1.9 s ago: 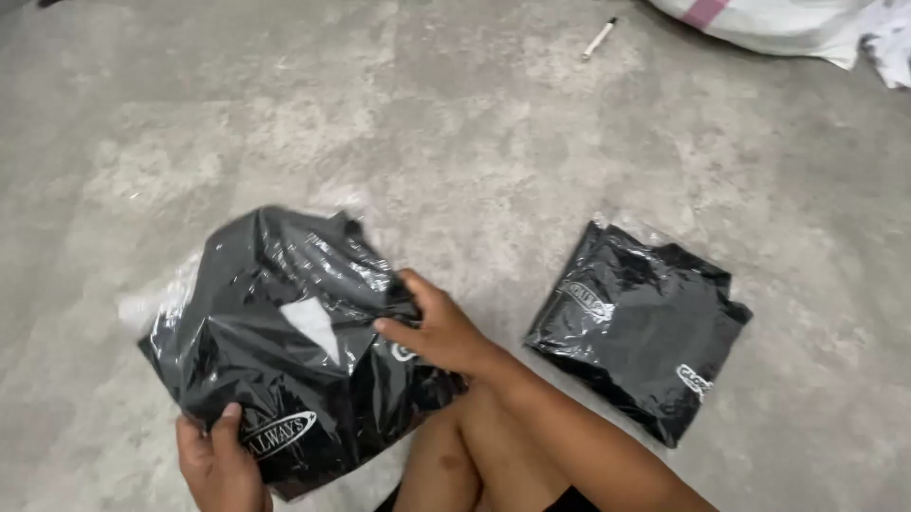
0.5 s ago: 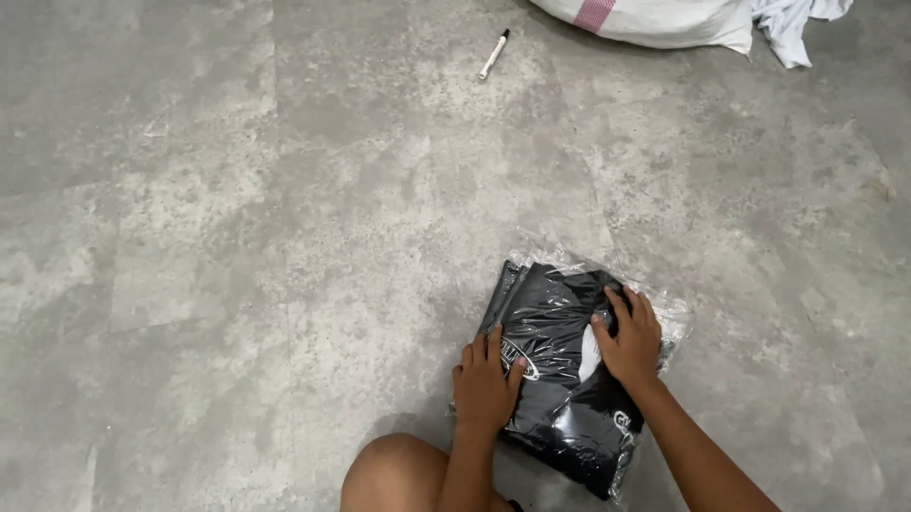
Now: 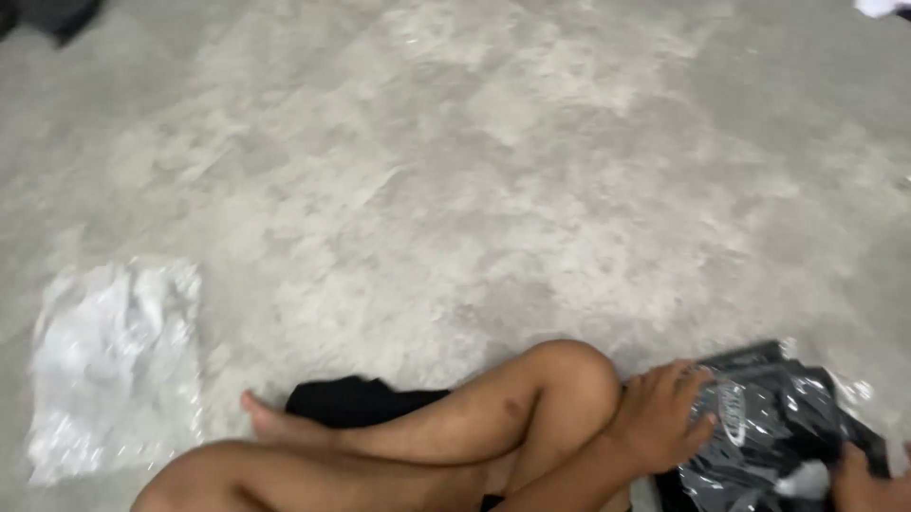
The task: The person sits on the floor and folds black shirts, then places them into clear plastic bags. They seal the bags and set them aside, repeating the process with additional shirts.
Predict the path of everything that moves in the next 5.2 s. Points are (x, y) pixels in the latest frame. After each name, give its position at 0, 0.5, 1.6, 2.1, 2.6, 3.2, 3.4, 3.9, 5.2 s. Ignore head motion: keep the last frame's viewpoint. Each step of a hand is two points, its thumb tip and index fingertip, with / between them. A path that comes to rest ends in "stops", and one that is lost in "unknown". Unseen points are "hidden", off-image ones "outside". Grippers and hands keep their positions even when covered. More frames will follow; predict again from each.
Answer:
black shirt packed in clear plastic: (776, 438) (761, 456) stops
folded black collared shirt: hidden outside outside outside outside (392, 340) (394, 313) (414, 266) (417, 281)
left hand: (712, 419)/(709, 376) (577, 468)/(586, 456) outside outside outside (308, 363)/(302, 285) (317, 337)/(323, 269) (342, 279)/(320, 265) (361, 315)/(346, 304)
right hand: (848, 441)/(906, 445) (511, 294)/(513, 270) outside outside outside/(133, 483) (623, 346)/(529, 322) (530, 301)/(498, 300) (472, 311)/(510, 281) (457, 317)/(498, 279)

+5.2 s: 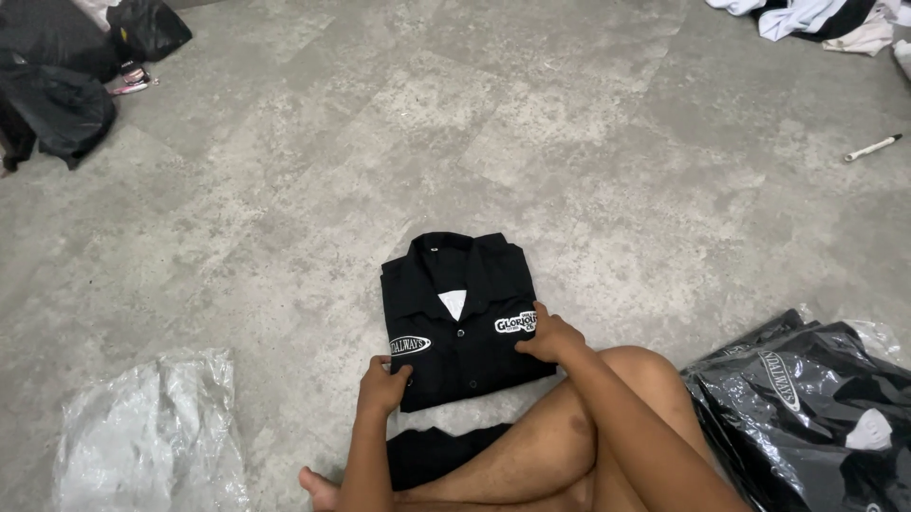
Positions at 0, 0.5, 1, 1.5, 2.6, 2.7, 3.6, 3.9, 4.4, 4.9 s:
folded black collared shirt: (460, 324) (462, 326) (464, 332) (465, 326) (465, 326) (465, 326) (465, 326) (465, 326) (472, 323) (538, 278)
clear plastic bag: (149, 438) (149, 438) (149, 438) (149, 438) (156, 476) (186, 450) (501, 304) (468, 305) (454, 296) (385, 304)
left hand: (413, 369)/(393, 362) (422, 367)/(385, 336) (425, 370)/(400, 357) (323, 423)/(314, 400) outside outside (437, 339)/(436, 339) (399, 345)/(402, 345) (415, 348)/(417, 351) (373, 373)/(378, 378)
right hand: (512, 348)/(538, 307) (505, 336)/(524, 283) (506, 354)/(513, 310) (398, 322)/(395, 300) (216, 426)/(218, 419) (240, 391)/(235, 386) (580, 275)/(577, 278) (557, 274)/(545, 270) (519, 291)/(523, 296) (610, 289)/(610, 287)

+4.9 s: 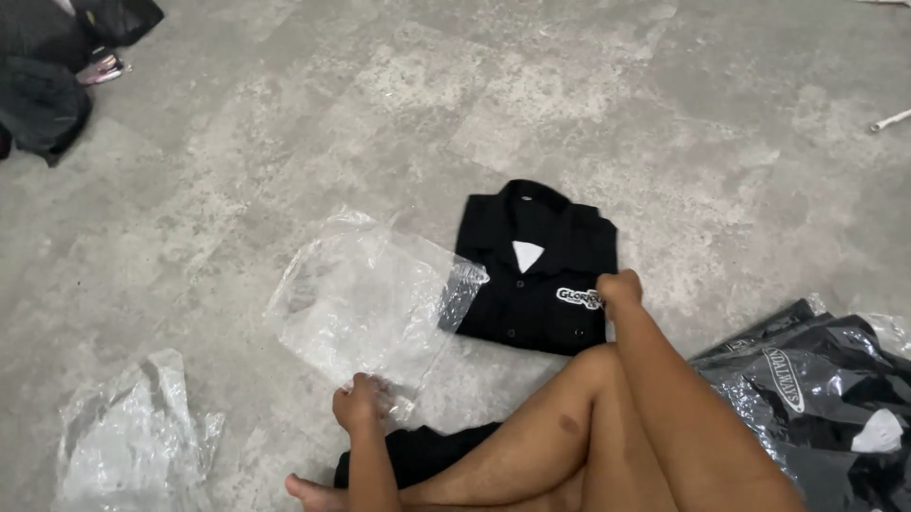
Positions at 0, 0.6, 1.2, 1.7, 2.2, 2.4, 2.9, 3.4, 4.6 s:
folded black collared shirt: (534, 273) (548, 264) (527, 300) (513, 308) (524, 317) (537, 318) (546, 316) (550, 305) (546, 308)
clear plastic bag: (373, 306) (335, 320) (328, 328) (328, 328) (328, 328) (330, 333) (336, 350) (340, 347) (328, 349)
left hand: (361, 380)/(366, 384) (411, 353)/(368, 340) (479, 357)/(461, 362) (463, 338)/(473, 352) (426, 335)/(452, 339) (405, 355)/(398, 322) (399, 312)/(398, 282) (415, 330)/(410, 331) (376, 340)/(379, 344)
right hand: (609, 285)/(609, 281) (513, 291)/(554, 259) (484, 253)/(482, 222) (472, 264)/(469, 260) (486, 362)/(464, 306) (491, 336)/(475, 290) (501, 331)/(483, 284) (501, 315)/(489, 272) (502, 317)/(491, 277)

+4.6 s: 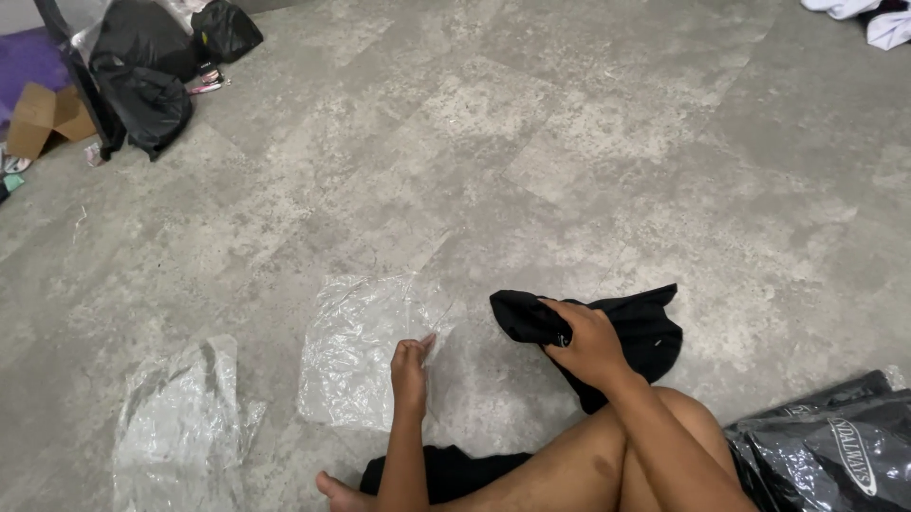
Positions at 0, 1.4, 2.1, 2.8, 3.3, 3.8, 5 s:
folded black collared shirt: (591, 337) (504, 354) (481, 361) (474, 362) (483, 365) (493, 365) (460, 371)
clear plastic bag: (373, 351) (378, 304) (387, 313) (398, 310) (418, 300) (446, 301) (427, 308)
left hand: (419, 348)/(422, 353) (509, 368)/(492, 334) (387, 377)/(406, 375) (417, 368)/(421, 367) (415, 352)/(414, 350) (432, 373)/(436, 372) (498, 382)/(488, 355)
right hand: (545, 341)/(538, 300) (476, 360)/(484, 291) (507, 358)/(530, 332) (509, 329)/(513, 324) (520, 286)/(520, 279) (560, 312)/(555, 317) (507, 394)/(498, 371)

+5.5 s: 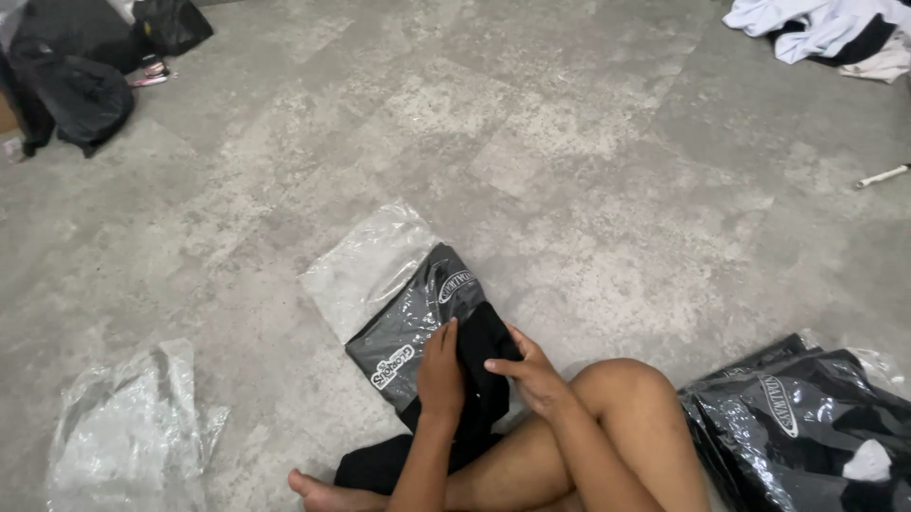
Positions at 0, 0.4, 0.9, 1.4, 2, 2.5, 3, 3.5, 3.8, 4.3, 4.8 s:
folded black collared shirt: (434, 348) (430, 341) (428, 339) (429, 338) (434, 340) (442, 324) (433, 324) (442, 326) (464, 312) (460, 315) (454, 303)
clear plastic bag: (397, 302) (404, 294) (406, 293) (415, 297) (404, 292) (420, 289) (414, 293) (437, 301) (459, 303) (457, 306) (452, 300)
left hand: (451, 354)/(452, 319) (432, 352)/(450, 323) (426, 348)/(444, 322) (456, 364)/(468, 339) (376, 359)/(389, 373) (385, 346)/(389, 351) (473, 352)/(431, 306) (380, 339)/(351, 336) (423, 352)/(441, 351) (417, 349)/(428, 351) (426, 365)/(452, 362)
right hand: (485, 363)/(488, 321) (491, 366)/(489, 331) (474, 367)/(476, 351) (478, 368)/(484, 324) (481, 350)/(471, 361) (474, 355)/(472, 348) (462, 371)/(470, 343) (473, 357)/(481, 335) (495, 338)/(493, 327) (483, 353)/(480, 347) (484, 345)/(486, 338)

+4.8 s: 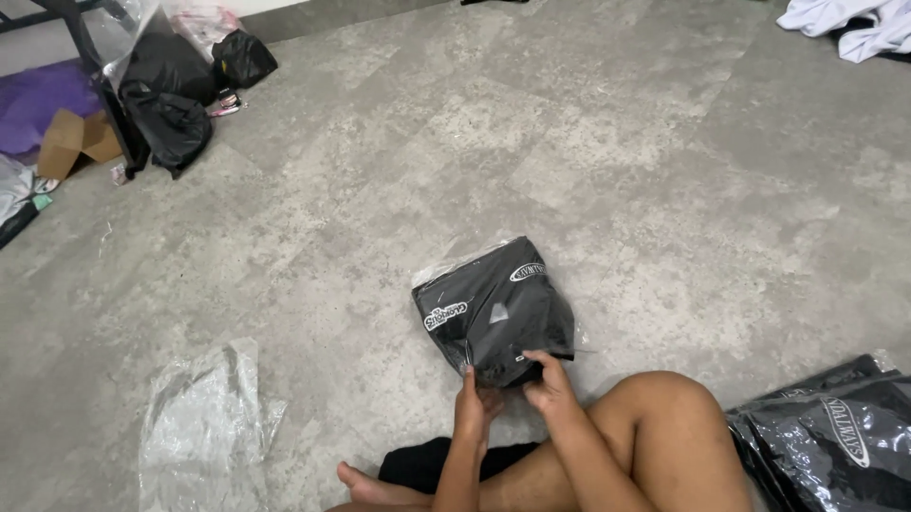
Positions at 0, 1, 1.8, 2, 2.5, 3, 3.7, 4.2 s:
folded black collared shirt: (494, 310) (466, 329) (516, 308) (521, 306) (485, 335) (497, 259) (499, 288) (472, 306)
clear plastic bag: (492, 307) (473, 330) (519, 320) (523, 324) (492, 344) (498, 273) (501, 299) (475, 313)
left hand: (467, 368)/(492, 367) (550, 391)/(558, 376) (485, 380)/(504, 390) (529, 410)/(546, 419) (454, 373)/(483, 359) (499, 377)/(514, 361) (465, 367)/(469, 363) (450, 360)/(456, 366)
right hand: (523, 353)/(525, 346) (515, 376)/(511, 363) (538, 354)/(544, 355) (544, 369)/(555, 343) (528, 364)/(526, 368) (526, 352)/(492, 298) (546, 308)/(564, 296) (539, 322)/(545, 311)

